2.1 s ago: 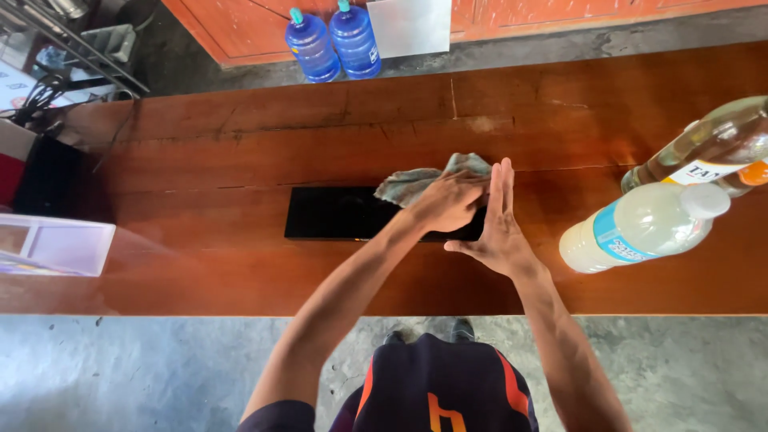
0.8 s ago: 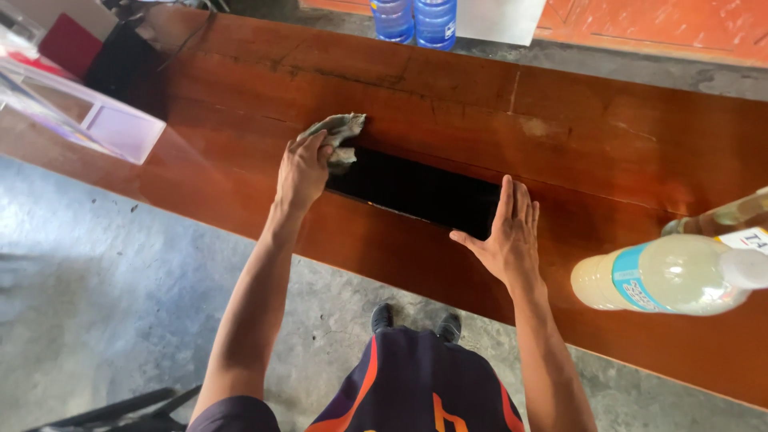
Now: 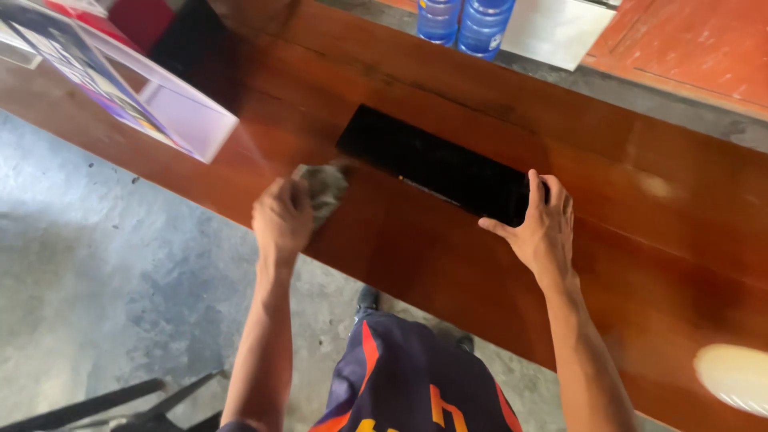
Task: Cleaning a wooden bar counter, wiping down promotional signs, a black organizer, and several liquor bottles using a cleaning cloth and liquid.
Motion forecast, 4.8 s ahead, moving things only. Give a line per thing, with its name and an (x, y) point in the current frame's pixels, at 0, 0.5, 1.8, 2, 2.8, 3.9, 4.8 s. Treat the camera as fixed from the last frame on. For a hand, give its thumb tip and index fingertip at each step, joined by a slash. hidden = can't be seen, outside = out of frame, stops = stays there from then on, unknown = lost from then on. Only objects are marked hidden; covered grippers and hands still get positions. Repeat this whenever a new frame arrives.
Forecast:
striped blue-gray cleaning cloth: (319, 191) (347, 196) (300, 207) (301, 216) (288, 233) (301, 225) (316, 201)
long black organizer: (438, 166) (360, 112) (336, 110) stops
left hand: (299, 183)/(295, 193) (330, 189)/(328, 186) (284, 188)/(287, 185) (287, 203)/(287, 192) (280, 205)/(281, 199) (288, 205)/(290, 198) (297, 213)/(301, 204)
right hand: (484, 221)/(534, 173) (406, 163)/(446, 111) (358, 169)/(389, 91) (256, 171)/(278, 81) (183, 144)/(202, 98) (182, 168)/(206, 78) (199, 152)/(214, 149)

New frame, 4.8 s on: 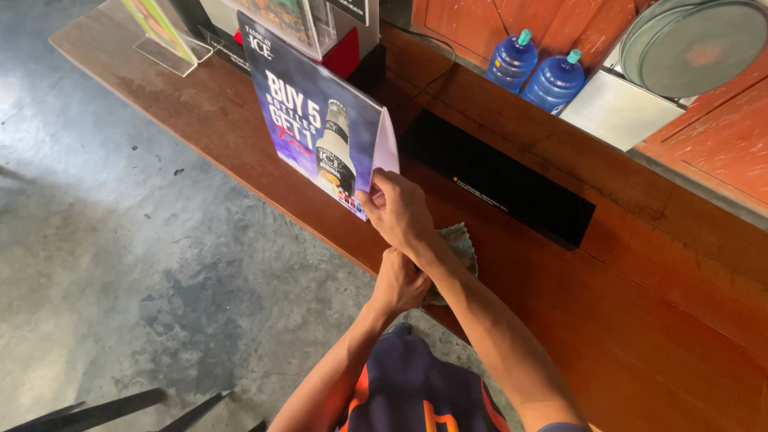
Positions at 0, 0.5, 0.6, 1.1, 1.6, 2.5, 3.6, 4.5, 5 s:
striped blue-gray cleaning cloth: (454, 257) (455, 257) (455, 257) (453, 266) (460, 264) (329, 226) (343, 186) (351, 178) (347, 172)
long black organizer: (497, 179) (497, 179) (497, 179) (478, 169) (522, 193) (522, 202) (549, 229) (571, 243) (548, 230)
purple Buy 5 Get 1 tent sign: (318, 126) (316, 121) (314, 120) (309, 128) (309, 128) (309, 128) (380, 115) (413, 118) (401, 98)
left hand: (432, 265)/(435, 256) (433, 260)/(435, 255) (434, 262)/(435, 256) (439, 252)/(440, 247) (446, 252)/(448, 247) (320, 202)/(220, 142) (346, 131)/(352, 112) (364, 134)/(367, 118) (351, 130)/(351, 102)
right hand: (358, 192)/(370, 191) (354, 198)/(358, 190) (348, 214)/(357, 191) (507, 230)/(540, 170) (561, 254)/(590, 197) (561, 270)/(594, 209) (549, 271)/(576, 210) (570, 290)/(596, 223) (541, 273)/(571, 210)

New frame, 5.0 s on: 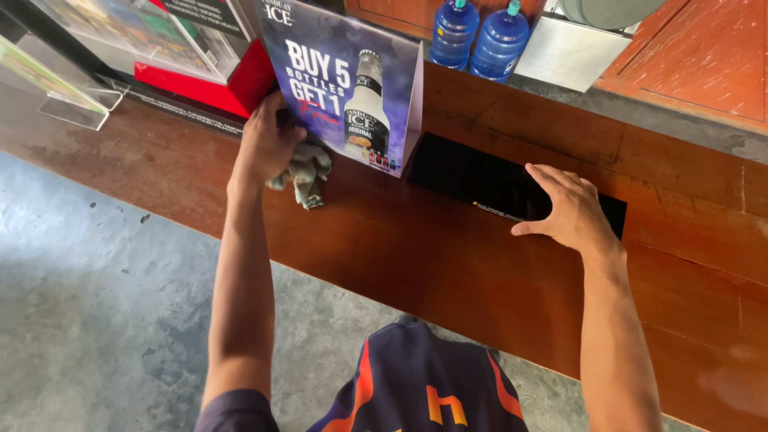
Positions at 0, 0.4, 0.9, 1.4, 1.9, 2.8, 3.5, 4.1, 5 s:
striped blue-gray cleaning cloth: (305, 172) (426, 247) (408, 216) (336, 160) (326, 157) (330, 159) (578, 277) (695, 219) (665, 212)
long black organizer: (514, 188) (520, 190) (524, 188) (522, 184) (521, 184) (517, 183) (541, 173) stops
purple Buy 5 Get 1 tent sign: (342, 86) (352, 83) (352, 83) (352, 83) (335, 80) (332, 77) (367, 89) stops
left hand: (298, 128)/(291, 100) (437, 214)/(440, 189) (417, 169)/(424, 151) (343, 114)/(268, 56) (314, 111)/(295, 81) (314, 120)/(274, 71) (523, 217)/(540, 170) (505, 214)/(516, 151) (582, 256)/(606, 219)
right hand: (514, 232)/(532, 164) (501, 242)/(534, 162) (580, 248)/(622, 186) (574, 244)/(612, 182) (573, 243)/(609, 181) (569, 244)/(610, 179) (620, 266)/(622, 258) (654, 228)/(707, 211) (653, 231)/(666, 205)

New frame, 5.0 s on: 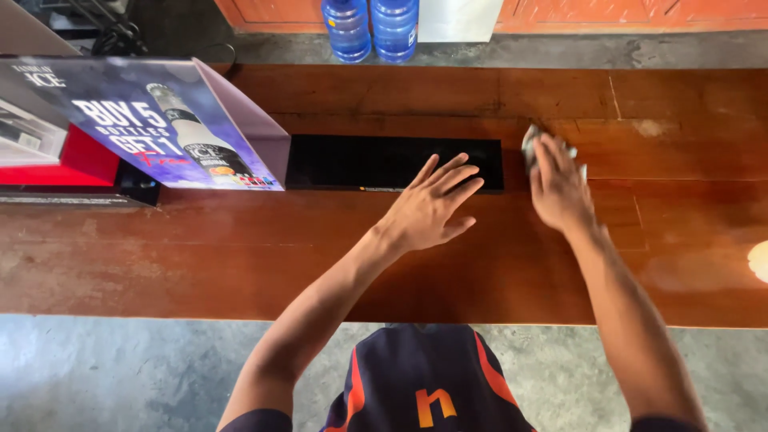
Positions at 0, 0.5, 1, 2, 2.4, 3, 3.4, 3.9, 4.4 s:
striped blue-gray cleaning cloth: (540, 149) (627, 88) (410, 115) (568, 159) (535, 222) (309, 253) (289, 256) (464, 250) (648, 318)
left hand: (468, 221)/(476, 179) (407, 183)/(381, 124) (398, 89)/(393, 46) (570, 168)/(587, 129) (529, 258)/(550, 209) (330, 290)/(302, 233) (310, 280)/(285, 232) (467, 287)/(479, 231) (632, 320)/(632, 290)
right hand: (536, 170)/(539, 142) (606, 95)/(623, 74) (392, 102)/(370, 77) (566, 174)/(574, 129) (520, 266)/(529, 215) (322, 291)/(294, 247) (312, 282)/(285, 243) (470, 285)/(465, 242) (672, 329)/(685, 313)

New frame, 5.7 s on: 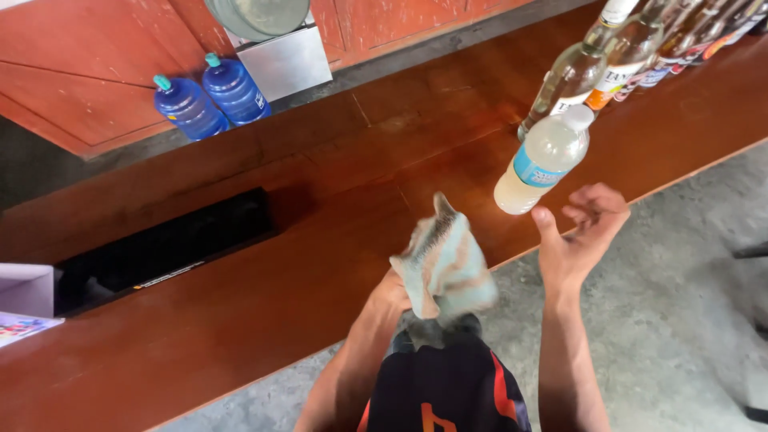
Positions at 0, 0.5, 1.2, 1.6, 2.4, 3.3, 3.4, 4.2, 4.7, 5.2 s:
striped blue-gray cleaning cloth: (443, 268) (429, 215) (455, 174) (450, 116) (561, 23) (377, 91) (368, 93) (353, 131) (353, 127) (341, 118)
plastic bottle with blue label: (542, 162) (526, 165) (545, 178) (647, 143) (612, 149) stops
glass liquor bottle with yellow label: (568, 84) (568, 84) (568, 84) (568, 84) (525, 109) (391, 166) (389, 169) (371, 146) (375, 149) (369, 151)
left hand: (462, 291)/(469, 251) (478, 220)/(457, 196) (502, 158)/(503, 150) (427, 93)/(463, 74) (570, 26)/(577, 7) (392, 92)/(390, 74) (383, 102)/(386, 81) (385, 147)/(377, 121) (388, 129)/(391, 113) (389, 115)/(383, 107)
right hand: (536, 211)/(590, 199) (509, 197)/(550, 138) (526, 205)/(565, 149) (597, 153)/(694, 131) (582, 160)/(661, 154) (376, 203)/(385, 165) (374, 206)/(379, 165) (425, 95)/(392, 66) (405, 130)/(386, 122) (389, 157)/(381, 136)

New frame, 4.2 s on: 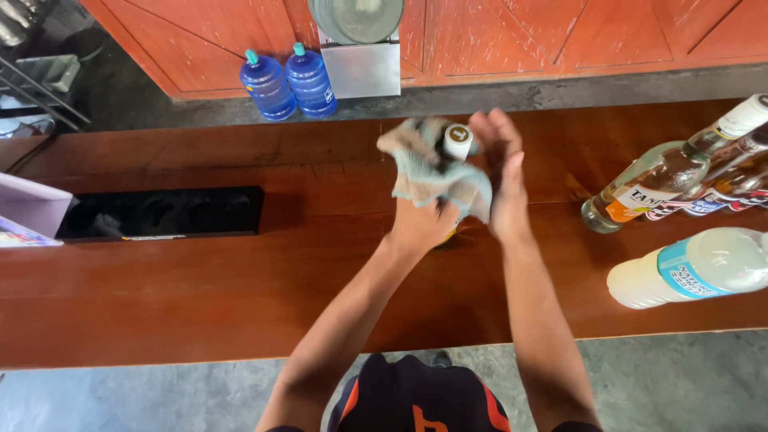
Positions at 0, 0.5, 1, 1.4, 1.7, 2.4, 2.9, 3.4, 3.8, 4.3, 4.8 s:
striped blue-gray cleaning cloth: (434, 170) (438, 170) (431, 162) (457, 153) (436, 207) (447, 180) (442, 217) (414, 254) (529, 246) (461, 205) (470, 218)
left hand: (460, 193)/(463, 168) (472, 181)/(481, 168) (480, 171)/(478, 165) (493, 166)/(489, 161) (480, 208)/(464, 193) (485, 175)/(489, 165) (479, 216)/(468, 185) (448, 276)/(442, 242) (432, 222)/(451, 214) (496, 119)/(515, 112) (495, 144)/(464, 167)
right hand: (520, 158)/(491, 116) (481, 176)/(462, 161) (454, 195)/(452, 171) (454, 193)/(454, 172) (458, 197)/(446, 179) (454, 201)/(449, 182) (450, 196)/(449, 174) (502, 254)/(481, 252) (544, 268)/(534, 224) (442, 198)/(463, 170) (458, 191)/(461, 165)

